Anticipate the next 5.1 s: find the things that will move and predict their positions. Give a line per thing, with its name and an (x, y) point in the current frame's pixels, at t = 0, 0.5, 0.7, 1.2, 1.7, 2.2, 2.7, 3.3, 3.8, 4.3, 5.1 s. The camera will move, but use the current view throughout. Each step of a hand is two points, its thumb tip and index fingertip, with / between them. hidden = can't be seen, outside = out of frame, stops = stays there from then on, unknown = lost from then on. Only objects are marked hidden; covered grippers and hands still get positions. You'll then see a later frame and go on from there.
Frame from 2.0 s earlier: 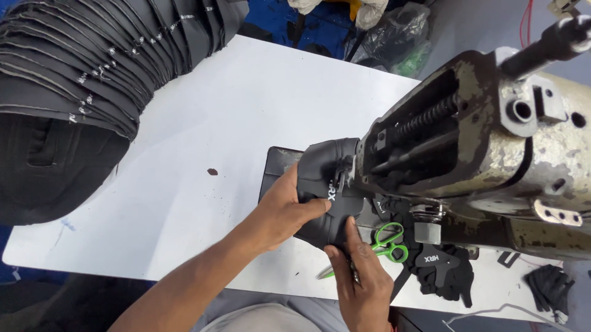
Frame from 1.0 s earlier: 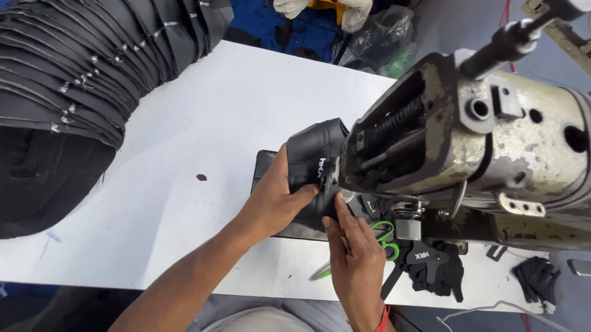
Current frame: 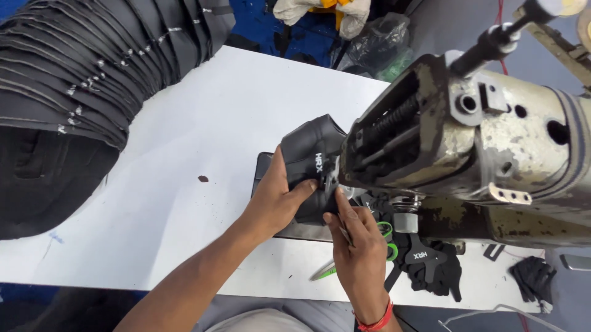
black shoe upper with HRX logo: (312, 166) (305, 174) (294, 187) (297, 192) (294, 201) (300, 201) (304, 200) (318, 191) (318, 176) (325, 161) (313, 157)
small metal thread snips: (345, 234) (357, 229) (352, 251) (343, 246) (344, 251) (342, 252) (352, 234) (361, 218) (352, 218) (358, 223) (410, 237)
left hand: (317, 183)/(301, 143) (296, 163)/(296, 172) (290, 202)/(302, 219) (300, 226)/(314, 246) (300, 189)/(301, 162) (304, 208)/(312, 186) (307, 208)/(311, 174) (316, 193)/(311, 158) (321, 167)/(332, 142) (338, 146)/(339, 130) (70, 134)/(44, 120)
right hand: (329, 217)/(340, 189) (334, 222)/(343, 190) (337, 230)/(347, 201) (341, 237)/(338, 201) (343, 233)/(339, 204) (344, 227)/(334, 206) (349, 216)/(338, 193) (369, 213)/(348, 186) (357, 208)/(351, 190) (362, 215)/(356, 192) (403, 230)/(404, 218)

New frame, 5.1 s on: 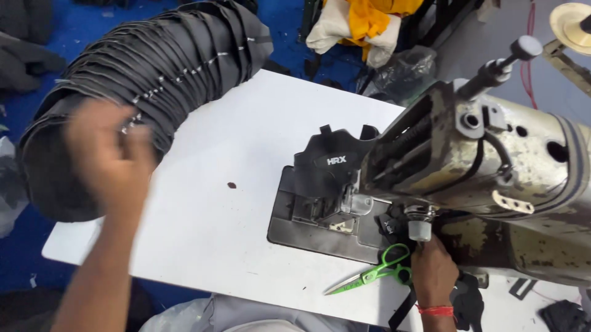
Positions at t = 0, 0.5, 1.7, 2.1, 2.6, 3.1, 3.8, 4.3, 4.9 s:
black shoe upper with pull strap: (57, 175) (98, 174) (91, 170) (105, 173) (103, 170) (102, 168) (108, 189) (228, 250) (310, 297)
small black HRX logo patch: hidden (426, 248) (398, 267) (385, 289) (371, 296) (366, 294) (364, 293) (379, 292) outside
small metal thread snips: (428, 249) (459, 261) (433, 274) (415, 294) (402, 299) (398, 295) (397, 293) (415, 300) outside
left hand: (140, 129)/(125, 116) (69, 192)/(29, 185) (108, 197)/(54, 186) (92, 186)/(53, 186) (87, 187)/(37, 181) (81, 182)/(40, 185) (74, 182)/(46, 177) (224, 231)/(204, 201) (295, 331)/(296, 306)
right hand: (421, 248)/(422, 237) (443, 245)/(461, 226) (410, 261)/(418, 244) (394, 285)/(403, 266) (383, 289)/(392, 268) (379, 286)/(386, 270) (375, 286)/(383, 269) (389, 293)/(391, 282) outside/(390, 327)

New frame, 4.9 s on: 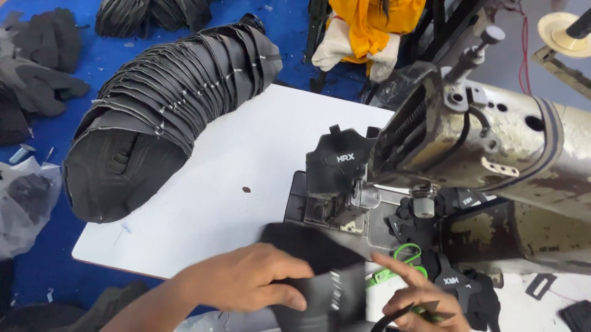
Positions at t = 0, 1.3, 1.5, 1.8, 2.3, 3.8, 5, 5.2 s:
black shoe upper with pull strap: (316, 275) (361, 277) (361, 277) (364, 273) (363, 274) (353, 239) (344, 208) (344, 207)
small black HRX logo patch: (392, 318) (371, 294) (369, 291) (365, 273) (361, 276) (351, 237) (340, 203) (342, 202)
small metal thread snips: (429, 314) (413, 307) (411, 303) (424, 263) (409, 260) (396, 222) hidden hidden
left hand: (304, 304)/(303, 285) (372, 277)/(366, 263) (373, 269)/(364, 259) (366, 250)/(358, 242) (363, 253)/(352, 250) (350, 214)/(345, 215) (339, 182)/(341, 184) (339, 194)/(334, 188)
right hand: (400, 316)/(394, 311) (378, 290)/(403, 286) (378, 290)/(401, 282) (398, 253)/(393, 232) (371, 266)/(390, 250) (362, 231)/(384, 210) (379, 203)/(357, 196) (373, 203)/(355, 194)

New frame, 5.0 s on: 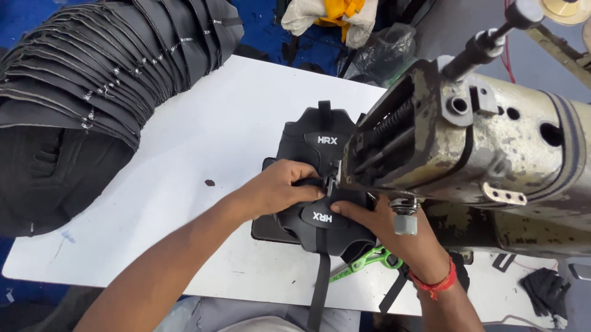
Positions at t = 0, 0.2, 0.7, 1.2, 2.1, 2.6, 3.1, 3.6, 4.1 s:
black shoe upper with pull strap: (327, 221) (328, 221) (326, 223) (325, 217) (320, 220) (319, 220) (319, 217) (328, 212) (315, 207)
small black HRX logo patch: (323, 215) (325, 216) (323, 219) (323, 204) (324, 199) (318, 191) (320, 184) (315, 182) (308, 177)
small metal thread snips: hidden hidden hidden (371, 206) (366, 214) (373, 220) (369, 218) (370, 224) (370, 231)
left hand: (321, 196)/(324, 195) (321, 210)/(316, 199) (315, 213)/(318, 203) (316, 197)/(326, 188) (323, 200)/(312, 156) (322, 205)/(315, 174) (323, 199)/(322, 169) (322, 192)/(310, 168) (315, 204)/(326, 185)
right hand: (365, 212)/(341, 204) (359, 215)/(339, 206) (371, 222)/(346, 213) (353, 222)/(349, 208) (344, 217)/(359, 190) (354, 214)/(364, 204) (348, 213)/(363, 207) (361, 195)/(354, 180) (355, 237)/(357, 209)

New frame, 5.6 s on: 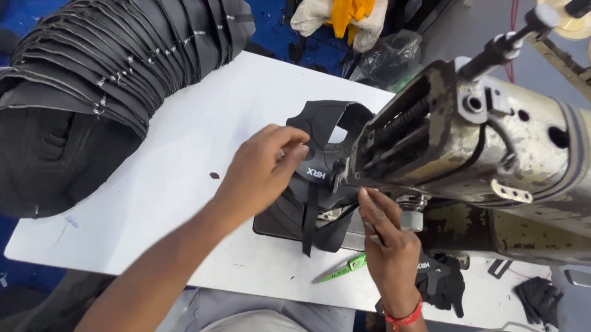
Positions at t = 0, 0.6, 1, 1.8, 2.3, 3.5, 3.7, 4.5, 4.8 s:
black shoe upper with HRX logo: (323, 127) (322, 128) (265, 157) (253, 156) (258, 144) hidden hidden hidden hidden
black shoe upper with pull strap: (314, 198) (310, 202) (329, 203) (307, 191) (307, 191) (322, 206) stops
small black HRX logo patch: (317, 172) (315, 180) (323, 199) hidden hidden (320, 199) stops
small metal thread snips: (373, 229) (370, 212) (355, 212) (305, 212) (289, 193) (372, 217) (372, 215) (366, 210) (366, 208)
left hand: (304, 152)/(304, 143) (327, 159)/(313, 162) (296, 198)/(295, 212) (252, 184)/(244, 165) (258, 190)/(257, 177) (323, 208)/(315, 182) (324, 198)/(307, 185) (316, 205)/(312, 187) (318, 204)/(312, 188)
right hand: (370, 227)/(362, 193) (370, 204)/(358, 211) (417, 209)/(405, 204) (297, 226)/(319, 211) (285, 198)/(303, 200) (364, 210)/(353, 204) (349, 213)/(351, 217) (343, 210)/(349, 220) (343, 208)/(351, 220)

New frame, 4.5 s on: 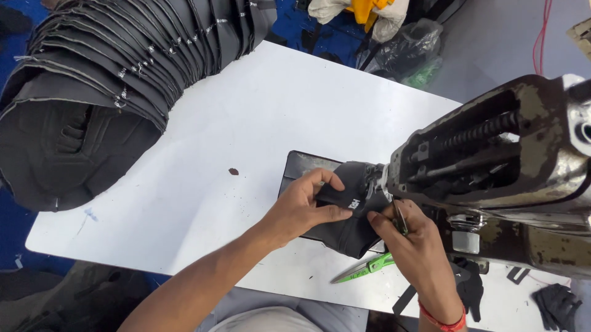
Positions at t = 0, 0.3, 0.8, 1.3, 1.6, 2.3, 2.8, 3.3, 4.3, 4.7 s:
small metal thread snips: (400, 218) (400, 215) (398, 216) (425, 220) (419, 219) (418, 217) (433, 225) (426, 220) (400, 220) (402, 217)
left hand: (348, 212)/(341, 191) (349, 210)/(341, 191) (351, 213)/(344, 191) (354, 208)/(344, 190) (355, 207)/(344, 190) (355, 207)/(345, 190) (354, 208)/(344, 189) (356, 208)/(344, 190) (354, 198)/(355, 183) (356, 196)/(359, 184)
right hand: (374, 216)/(379, 227) (374, 214)/(382, 227) (374, 213)/(382, 226) (413, 211)/(400, 207) (390, 212)/(387, 206) (381, 216)/(382, 212) (405, 215)/(403, 207) (391, 215)/(393, 206) (366, 210)/(380, 193) (369, 207)/(379, 196)

